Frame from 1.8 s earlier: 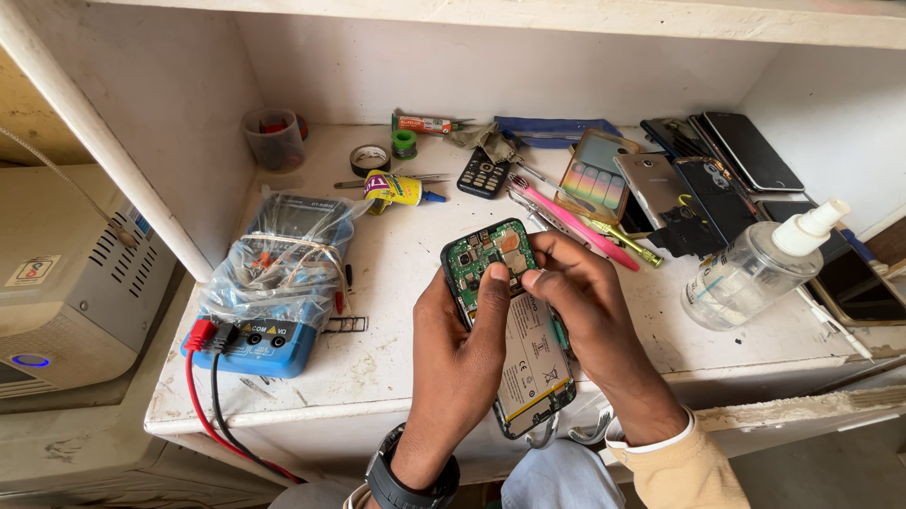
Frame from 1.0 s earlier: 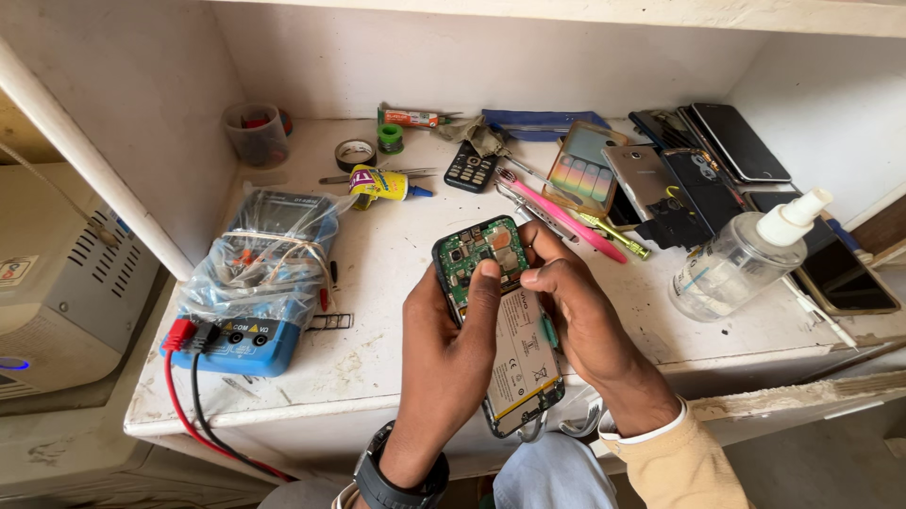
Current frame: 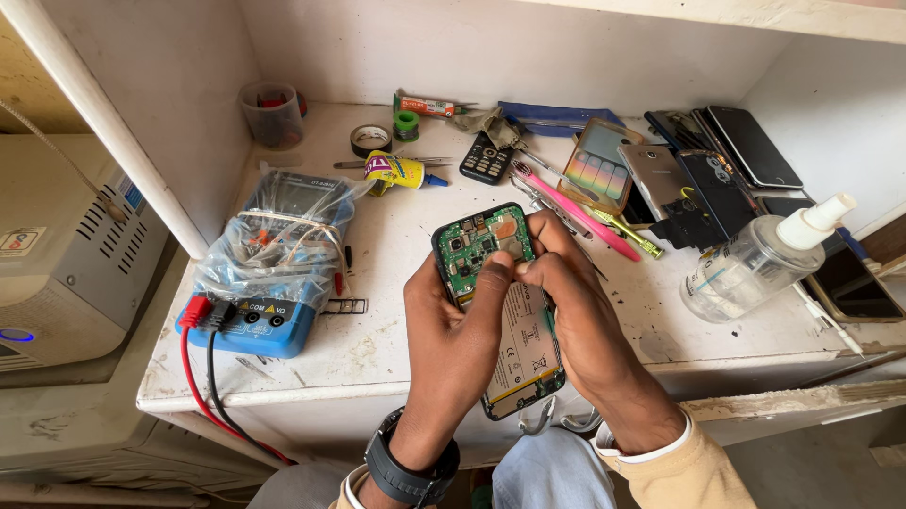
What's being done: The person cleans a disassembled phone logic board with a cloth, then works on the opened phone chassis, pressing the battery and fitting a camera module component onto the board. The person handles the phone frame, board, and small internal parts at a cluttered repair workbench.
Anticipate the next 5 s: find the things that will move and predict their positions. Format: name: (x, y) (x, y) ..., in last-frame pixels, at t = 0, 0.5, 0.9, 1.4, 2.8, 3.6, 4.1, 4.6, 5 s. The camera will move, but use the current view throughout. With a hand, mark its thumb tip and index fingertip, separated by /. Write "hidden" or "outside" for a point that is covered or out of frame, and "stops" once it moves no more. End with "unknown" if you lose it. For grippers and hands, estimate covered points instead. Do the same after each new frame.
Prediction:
opened smartphone with exposed green board and battery: (503, 311) (501, 309) (501, 308) (496, 305) (429, 283) (430, 285) (435, 288) (440, 283) (446, 278)
black plastic motherboard cover: (689, 223) (689, 223) (689, 223) (689, 223) (689, 223) (689, 223) (705, 207) (774, 148) outside
left hand: (503, 257)/(513, 243) (500, 257)/(511, 247) (493, 257)/(503, 243) (491, 250)/(492, 217) (378, 223)/(411, 191) (392, 226)/(417, 195) (398, 227)/(427, 198) (405, 219)/(435, 197) (413, 219)/(439, 197)
right hand: (527, 269)/(506, 246) (525, 264)/(507, 247) (520, 267)/(498, 245) (537, 248)/(498, 226) (612, 301)/(612, 287) (716, 231)/(688, 194) (696, 234)/(699, 201) (801, 159)/(795, 140) outside

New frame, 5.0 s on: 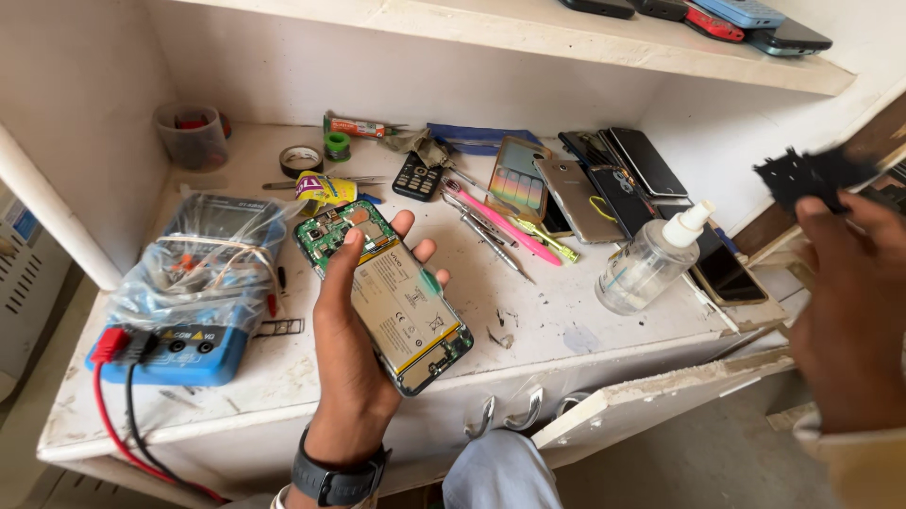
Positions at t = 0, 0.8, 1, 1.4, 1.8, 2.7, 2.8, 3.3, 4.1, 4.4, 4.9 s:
opened smartphone with exposed green board and battery: (385, 293) (390, 292) (389, 293) (383, 312) (384, 314) (395, 305) (396, 305) (401, 303) stops
black plastic motherboard cover: (810, 178) (535, 299) (532, 319) (529, 381) (515, 332) (502, 262) (501, 263) (503, 262) (496, 264) (458, 207) (402, 233)
left hand: (349, 237)/(374, 215) (353, 236)/(380, 214) (355, 236)/(379, 217) (347, 250)/(384, 224) (352, 252)/(379, 225) (361, 242)/(393, 217) (362, 243)/(392, 216) (364, 237)/(398, 217) (351, 234)/(400, 217) (315, 241)/(395, 216) (324, 239)/(382, 211)
right hand: (816, 221)/(829, 209) (573, 348)/(573, 300) (571, 354)/(572, 319) (563, 422)/(587, 400) (550, 372)/(566, 349) (509, 288)/(521, 252) (511, 286)/(522, 248) (517, 280)/(539, 242) (513, 276)/(522, 254) (476, 246)/(484, 227) (446, 251)/(433, 231)

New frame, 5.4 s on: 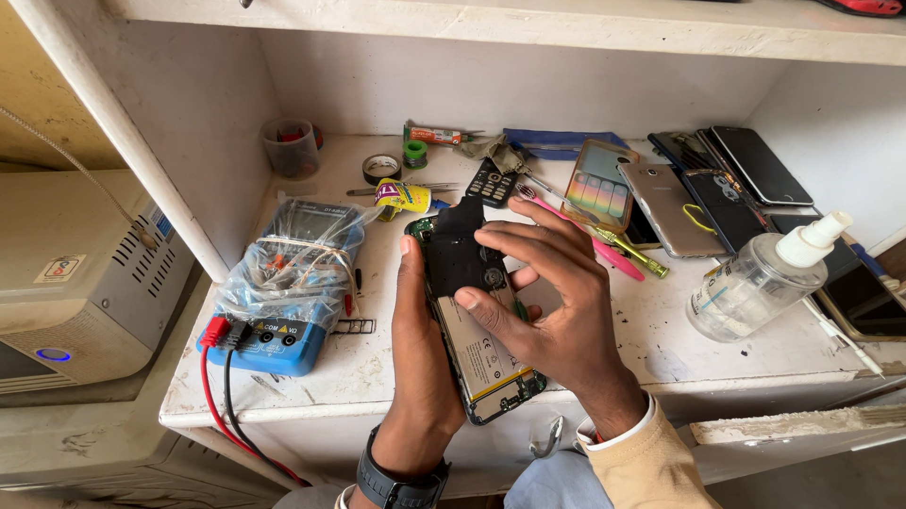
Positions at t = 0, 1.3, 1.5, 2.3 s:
black plastic motherboard cover: (462, 254) (475, 273) (482, 272) (552, 209)
right hand: (460, 296)/(483, 236) (480, 298)/(480, 277) (489, 288)/(503, 259) (561, 225)/(557, 217)

